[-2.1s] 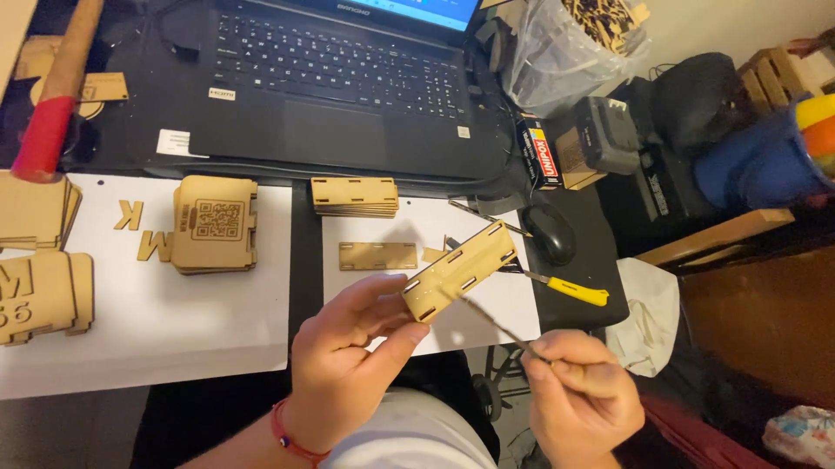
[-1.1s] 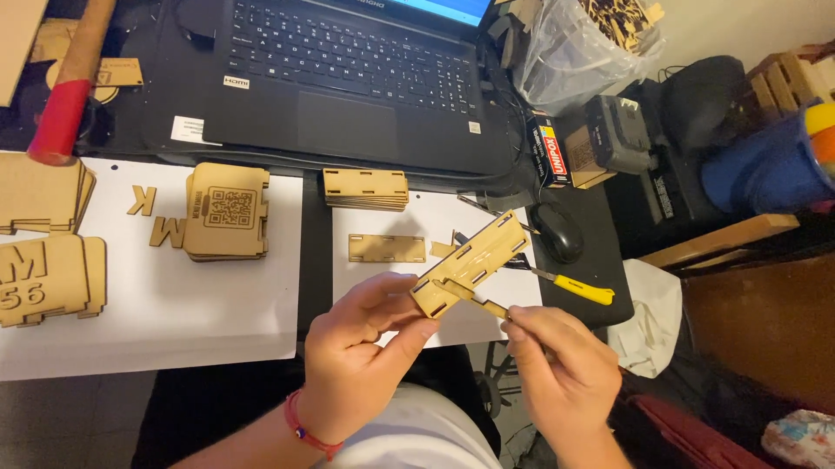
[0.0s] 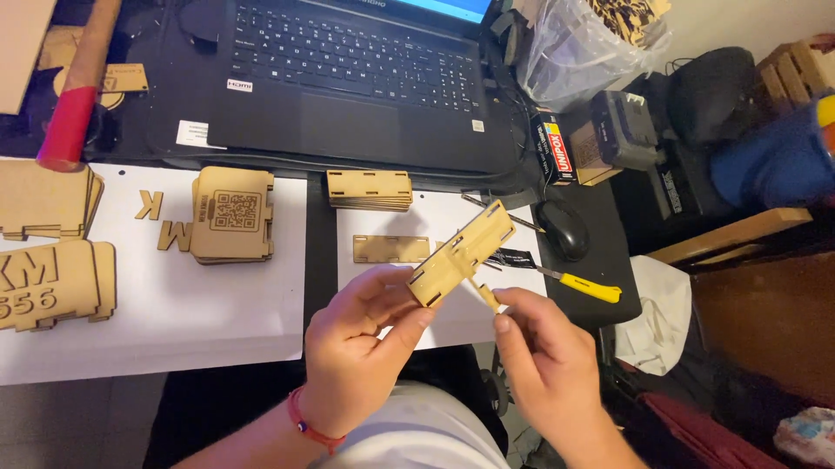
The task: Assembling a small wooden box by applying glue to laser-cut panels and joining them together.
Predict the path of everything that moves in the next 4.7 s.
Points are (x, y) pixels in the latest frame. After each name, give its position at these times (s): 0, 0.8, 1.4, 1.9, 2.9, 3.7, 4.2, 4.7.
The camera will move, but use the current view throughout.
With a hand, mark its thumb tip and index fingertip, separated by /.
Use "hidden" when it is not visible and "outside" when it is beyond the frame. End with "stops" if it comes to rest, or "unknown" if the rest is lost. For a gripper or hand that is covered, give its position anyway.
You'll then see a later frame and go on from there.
slotted rectangular wooden panel: (462, 255) (461, 259) (453, 267) (450, 262) (460, 258) (460, 263) (444, 262) (463, 261)
thin notched wooden stick: (484, 292) (490, 291) (515, 267) (494, 289) (493, 292) (534, 265) (526, 279) (497, 307)
left hand: (426, 314)/(411, 273) (424, 312)/(406, 273) (417, 321)/(401, 283) (414, 317)/(399, 276) (428, 313)/(414, 270) (428, 318)/(406, 280) (400, 306)/(391, 264) (423, 314)/(406, 276)
right hand: (503, 322)/(499, 298) (518, 312)/(509, 291) (533, 296)/(526, 275) (519, 311)/(510, 291) (511, 324)/(505, 303) (556, 298)/(553, 277) (546, 302)/(537, 282) (527, 333)/(521, 310)

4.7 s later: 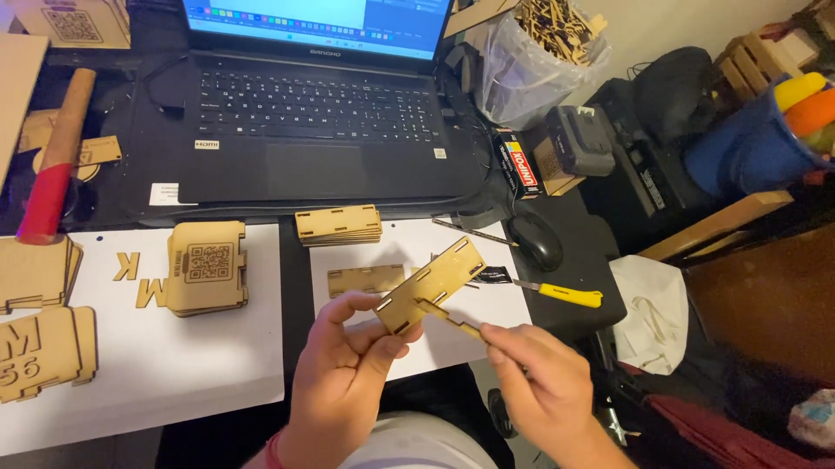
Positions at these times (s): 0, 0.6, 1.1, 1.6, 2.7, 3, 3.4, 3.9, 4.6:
slotted rectangular wooden panel: (431, 285) (431, 288) (425, 288) (431, 287) (412, 260) (417, 266) (426, 274) stops
thin notched wooden stick: (467, 327) (495, 311) (488, 307) (482, 311) (490, 292) (488, 304) (472, 317) (472, 306) (488, 293)
left hand: (397, 342)/(376, 307) (395, 345)/(380, 309) (394, 346)/(380, 313) (393, 341)/(380, 312) (378, 313)/(361, 277) (381, 323)/(363, 281) (397, 329)/(375, 290) (401, 336)/(376, 298) (392, 333)/(370, 294)
right hand: (499, 349)/(490, 327) (547, 334)/(526, 317) (531, 327)/(513, 311) (523, 325)/(505, 308) (517, 318)/(510, 303) (513, 324)/(508, 312) (495, 348)/(487, 327) (496, 330)/(493, 313) (515, 318)/(508, 298)

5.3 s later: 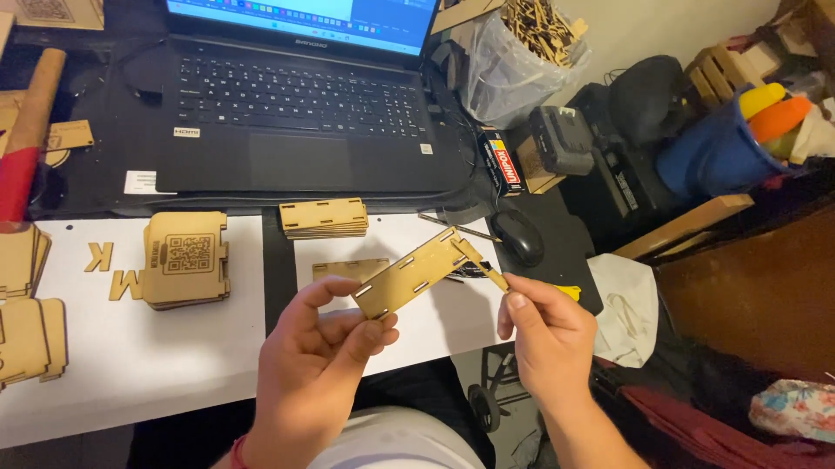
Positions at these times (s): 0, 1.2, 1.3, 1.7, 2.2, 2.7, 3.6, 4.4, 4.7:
slotted rectangular wooden panel: (411, 275) (391, 303) (390, 302) (392, 317) (398, 329) (409, 359) (408, 377) (414, 375) (418, 382)
thin notched wooden stick: (491, 271) (476, 298) (483, 299) (490, 327) (491, 333) (493, 342) (488, 404) (497, 415) (494, 437)
left hand: (378, 328)/(356, 291) (324, 321)/(339, 269) (321, 317)/(338, 265) (323, 326)/(343, 274) (329, 331)/(355, 279) (342, 344)/(381, 290) (369, 319)/(423, 297) (374, 324)/(422, 298) (380, 328)/(429, 306)
right hand: (515, 298)/(505, 280) (509, 311)/(493, 298) (516, 314)/(500, 301) (528, 341)/(513, 325) (528, 343)/(511, 327) (531, 338)/(513, 329) (539, 392)/(515, 379) (531, 411)/(521, 394) (540, 422)/(525, 406)

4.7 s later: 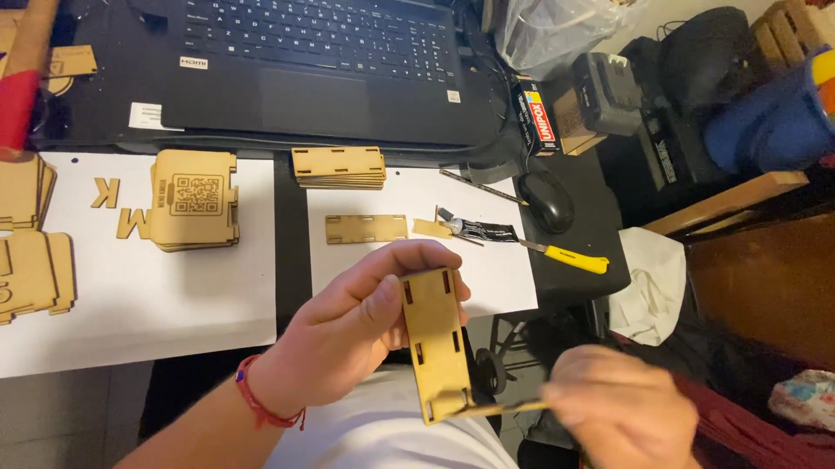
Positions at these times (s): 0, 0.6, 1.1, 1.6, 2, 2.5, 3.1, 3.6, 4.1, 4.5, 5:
slotted rectangular wooden panel: (436, 345) (448, 366) (449, 382) (449, 393) (446, 402) (446, 398) (448, 384) (439, 366) (433, 352) (431, 335) (429, 324)
thin notched wooden stick: (511, 408) (519, 343) (526, 372) (505, 382) (514, 348) (499, 402) (493, 361) (486, 390) (507, 387) (490, 423) (499, 401)
left hand: (397, 285)/(452, 265) (410, 313)/(463, 288) (416, 326)/(465, 305) (415, 333)/(466, 318) (420, 335)/(471, 326) (421, 333)/(468, 322) (410, 323)/(462, 300) (404, 301)/(458, 287) (394, 287)/(445, 266) (383, 281)/(432, 253) (364, 294)/(406, 243)
right hand: (563, 397)/(549, 379) (555, 351)/(542, 333) (559, 369)/(541, 351) (550, 373)/(528, 360) (557, 361)/(538, 341) (546, 390)/(521, 378) (538, 367)/(517, 351) (531, 385)/(510, 374) (551, 391)/(532, 374) (538, 424)/(519, 405) (540, 418)/(525, 394)

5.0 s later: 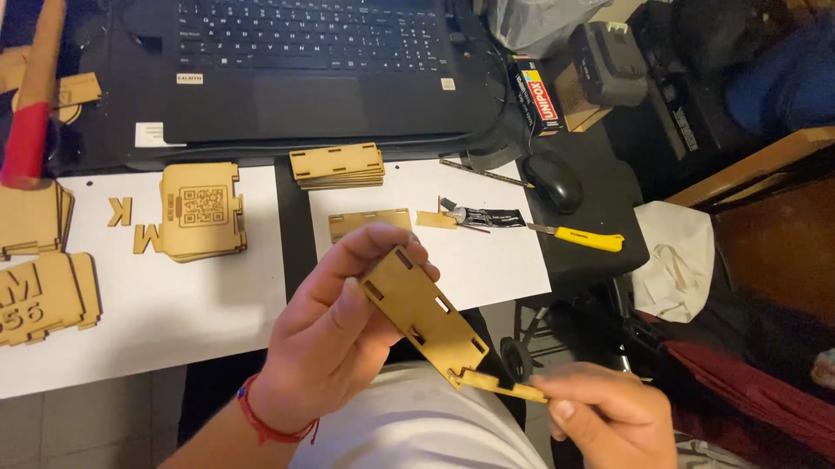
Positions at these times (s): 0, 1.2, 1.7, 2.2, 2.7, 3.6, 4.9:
slotted rectangular wooden panel: (425, 315) (430, 297) (419, 279) (416, 273) (416, 269) (443, 293) (458, 238)
thin notched wooden stick: (509, 388) (494, 314) (487, 300) (481, 307) (526, 321) (489, 310) (578, 288)
left hand: (357, 290)/(399, 237) (376, 358)/(353, 265) (377, 345)/(350, 254) (376, 335)/(352, 252) (368, 335)/(341, 245) (418, 381)/(373, 304) (401, 292)/(375, 252)
right hand: (551, 403)/(535, 380) (491, 359)/(495, 353) (488, 355)/(481, 343) (487, 366)/(465, 357) (546, 394)/(548, 388) (511, 350)/(504, 339) (623, 329)/(620, 322)

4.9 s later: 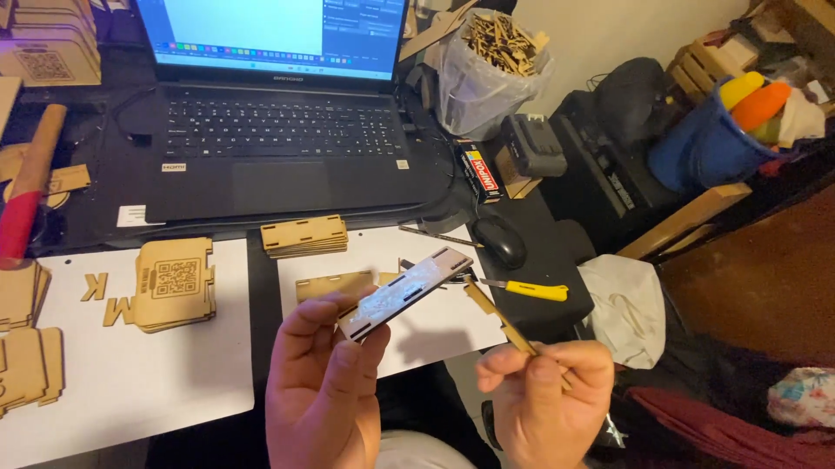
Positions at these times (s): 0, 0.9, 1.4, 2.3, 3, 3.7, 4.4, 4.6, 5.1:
slotted rectangular wooden panel: (404, 293) (382, 335) (413, 321) (385, 355) (366, 367) (357, 373) (320, 451) (321, 463) (419, 385)
thin notched wooden stick: (510, 331) (527, 332) (476, 363) (423, 318) (497, 302) (508, 371) (448, 420) (456, 435) (539, 378)
left hand: (355, 344)/(333, 310) (345, 399)/(302, 345) (410, 397)/(326, 349) (408, 346)/(373, 306) (297, 411)/(289, 382) (364, 389)/(350, 355) outside/(316, 419) outside/(285, 454) (398, 440)/(349, 405)
right hand: (547, 364)/(548, 359) (553, 383)/(560, 365) (483, 404)/(502, 357) (438, 345)/(444, 333) (500, 335)/(508, 323) (511, 398)/(516, 386) (446, 436)/(442, 424) (448, 462)/(454, 457) (526, 400)/(518, 378)

